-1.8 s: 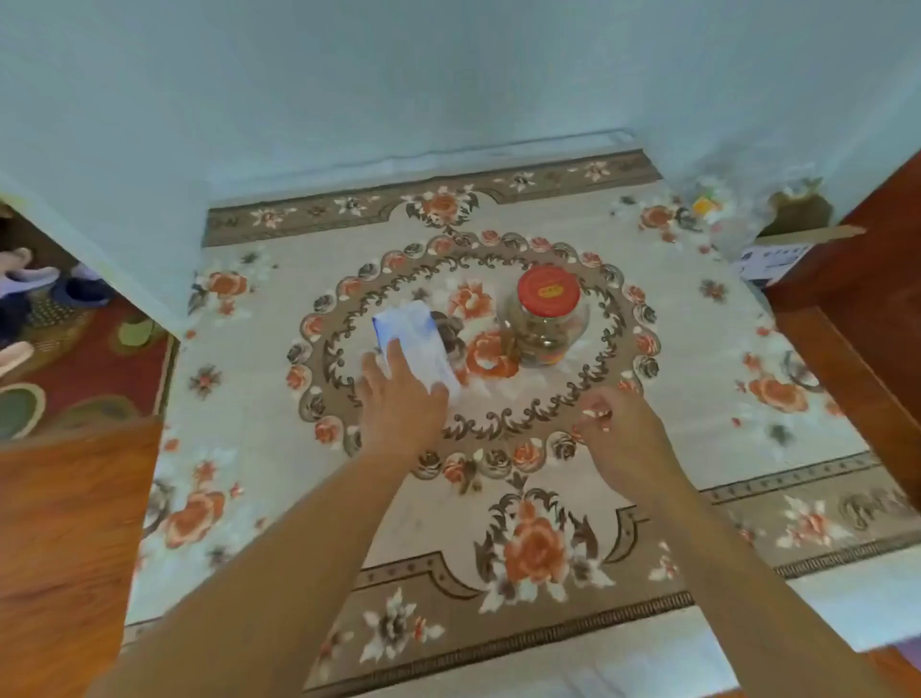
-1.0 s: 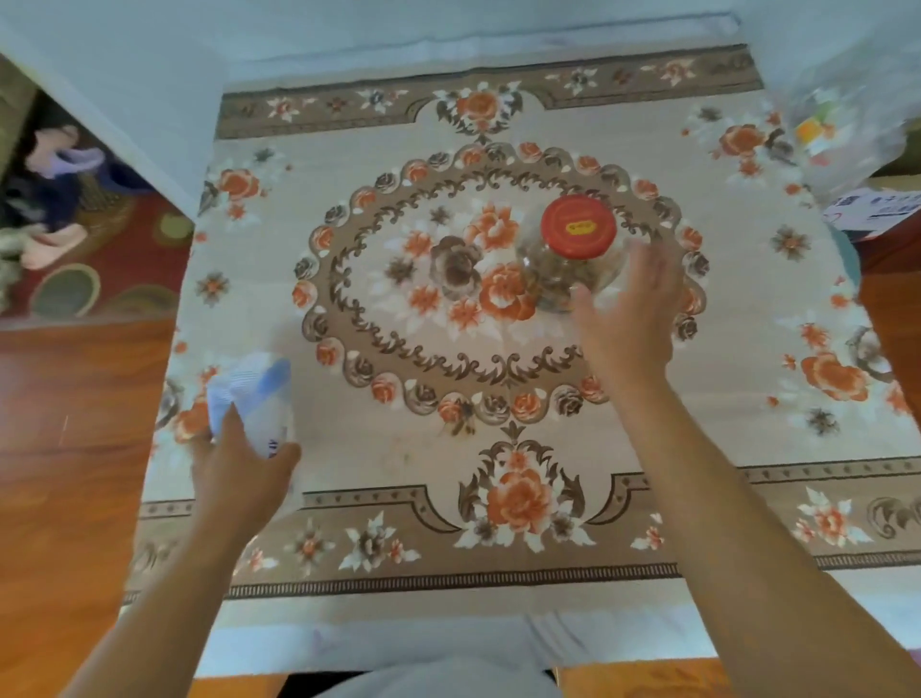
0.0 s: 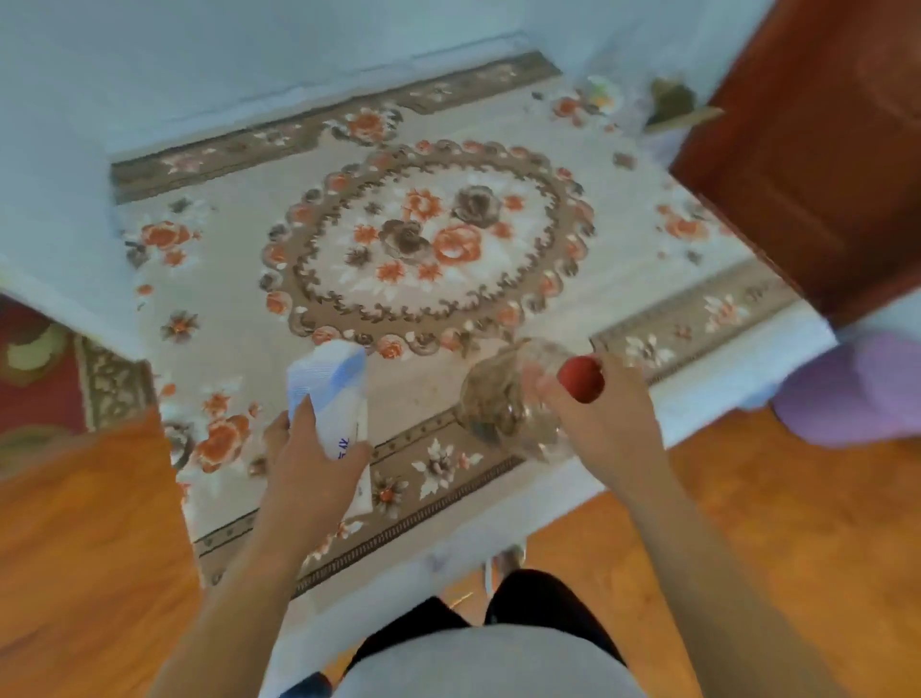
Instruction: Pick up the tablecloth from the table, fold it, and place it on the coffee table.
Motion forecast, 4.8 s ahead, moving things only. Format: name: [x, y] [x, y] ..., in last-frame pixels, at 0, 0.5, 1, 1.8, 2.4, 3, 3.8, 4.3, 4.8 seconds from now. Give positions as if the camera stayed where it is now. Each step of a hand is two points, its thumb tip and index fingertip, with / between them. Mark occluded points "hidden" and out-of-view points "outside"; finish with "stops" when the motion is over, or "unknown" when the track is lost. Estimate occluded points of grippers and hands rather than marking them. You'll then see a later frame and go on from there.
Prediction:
blue and white tissue pack: [332, 414] outside hidden hidden hidden hidden hidden hidden hidden
clear jar with red lid: [527, 399] outside hidden hidden hidden hidden hidden hidden hidden
left hand: [360, 435]/[307, 389] outside unknown
right hand: [537, 376]/[571, 361] outside unknown

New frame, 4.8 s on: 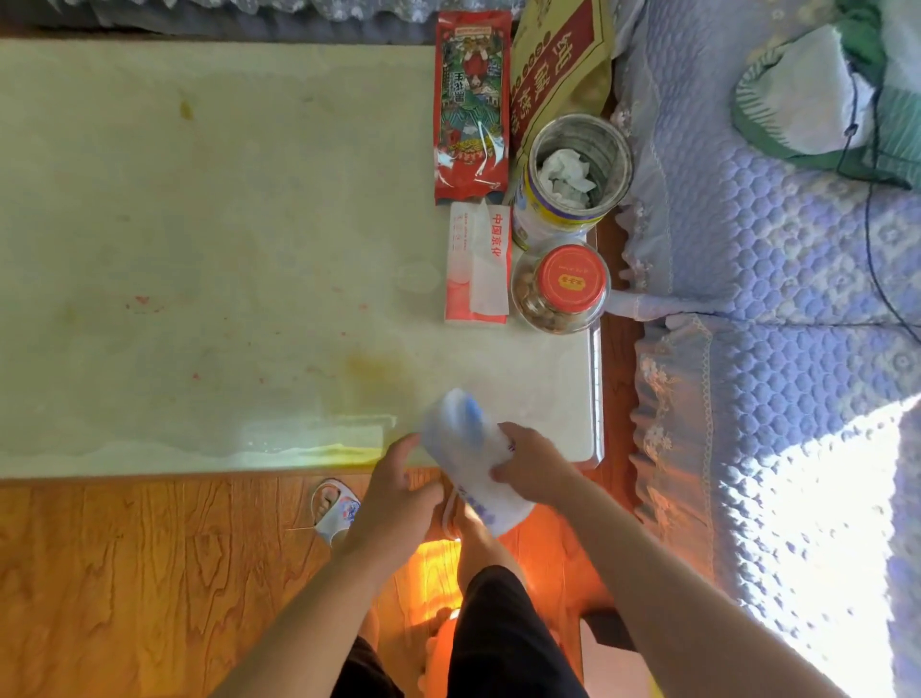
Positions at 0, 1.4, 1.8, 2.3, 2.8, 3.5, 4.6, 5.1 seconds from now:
blue and white tissue pack: [475, 461] [446, 438] hidden hidden hidden hidden hidden hidden
left hand: [438, 483]/[428, 430] [96, 590]/[101, 576] outside unknown
right hand: [495, 474]/[487, 438] [336, 458]/[327, 465] outside unknown

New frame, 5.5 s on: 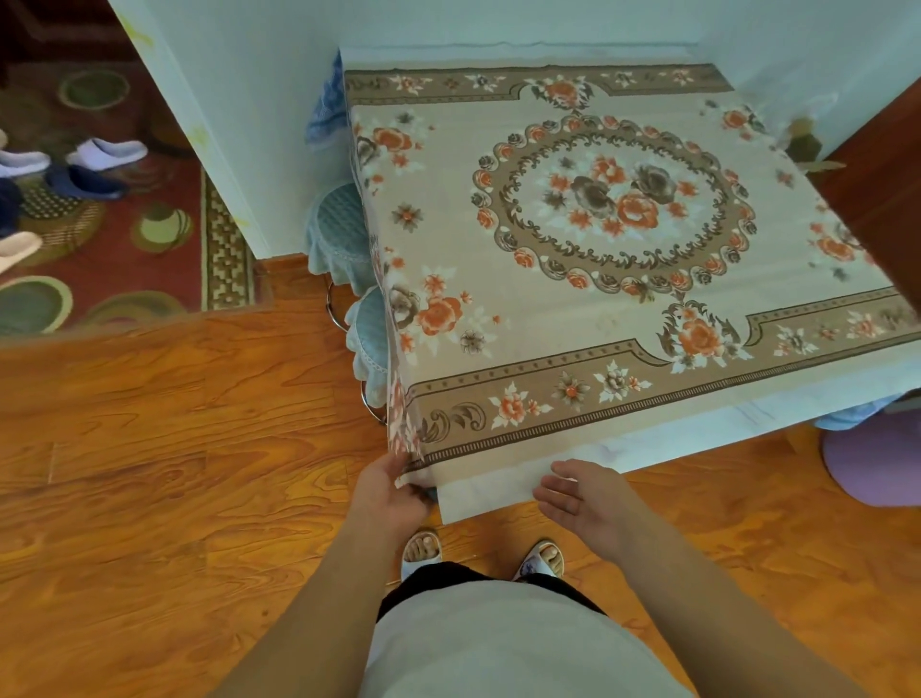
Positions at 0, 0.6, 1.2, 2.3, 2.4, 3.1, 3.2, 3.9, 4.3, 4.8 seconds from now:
floral tablecloth: [616, 207] [620, 207] [615, 210] [588, 234] [590, 242] [574, 273] [581, 286] [685, 389] outside outside
left hand: [410, 453]/[428, 451] [369, 444]/[362, 432] [318, 438]/[318, 432] [596, 512]/[555, 469] [574, 527]/[560, 492] [545, 549]/[545, 523] [505, 596]/[520, 566] [510, 609]/[544, 590] outside unknown
right hand: [552, 470]/[548, 470] [541, 464]/[536, 465] [649, 377]/[645, 385] [789, 414]/[774, 413] [792, 431]/[779, 426] [876, 459]/[853, 471] [903, 487]/[880, 503] outside unknown

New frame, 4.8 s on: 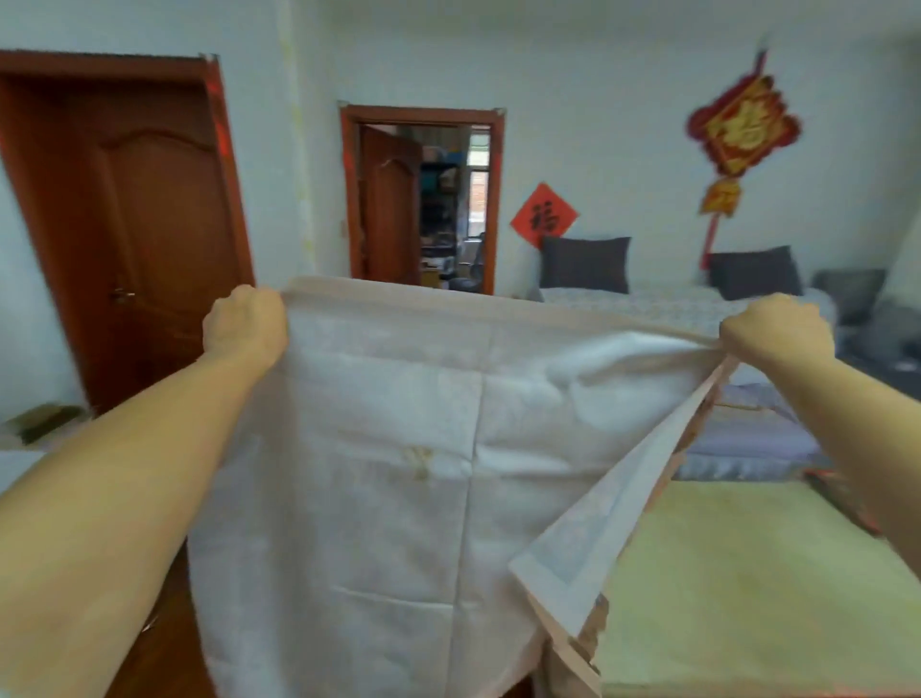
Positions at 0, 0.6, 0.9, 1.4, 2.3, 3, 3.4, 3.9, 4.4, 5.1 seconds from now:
floral tablecloth: [453, 496] [717, 432] [776, 409] [882, 435] [804, 450] [789, 523] [805, 534] [914, 493] outside outside
left hand: [255, 313]/[254, 308] [533, 278]/[523, 282] [613, 280]/[600, 283] [692, 306]/[687, 304] [839, 366]/[834, 363] [827, 549]/[839, 564] [843, 587]/[845, 593] outside outside outside
right hand: [741, 330]/[754, 341] outside outside outside outside [911, 485]/[893, 486] outside/[913, 497] outside outside [920, 434]/outside

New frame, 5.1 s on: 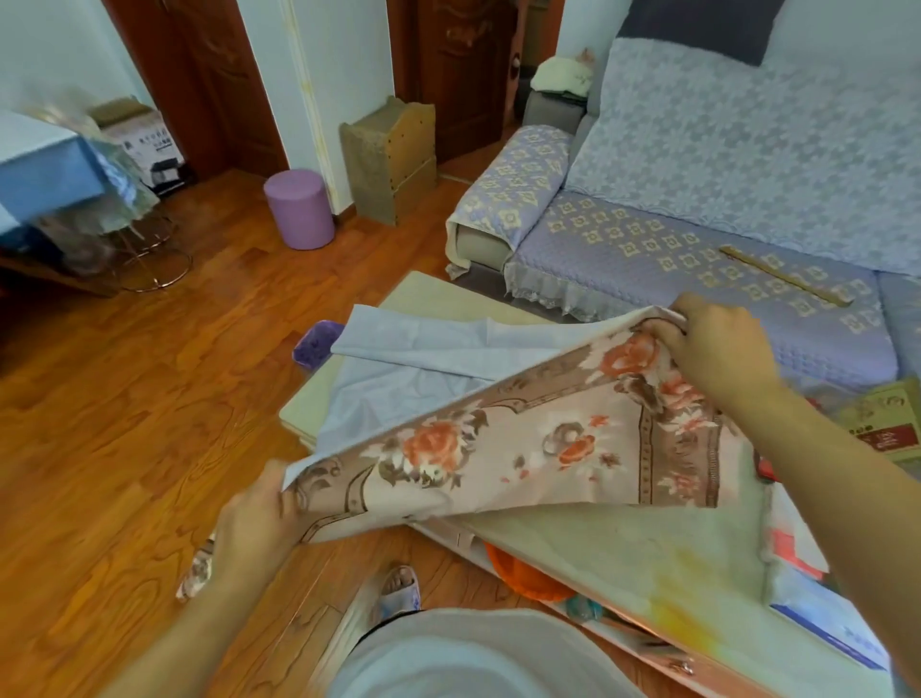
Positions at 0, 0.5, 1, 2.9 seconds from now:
floral tablecloth: [482, 425] [476, 410] [472, 400] [301, 464]

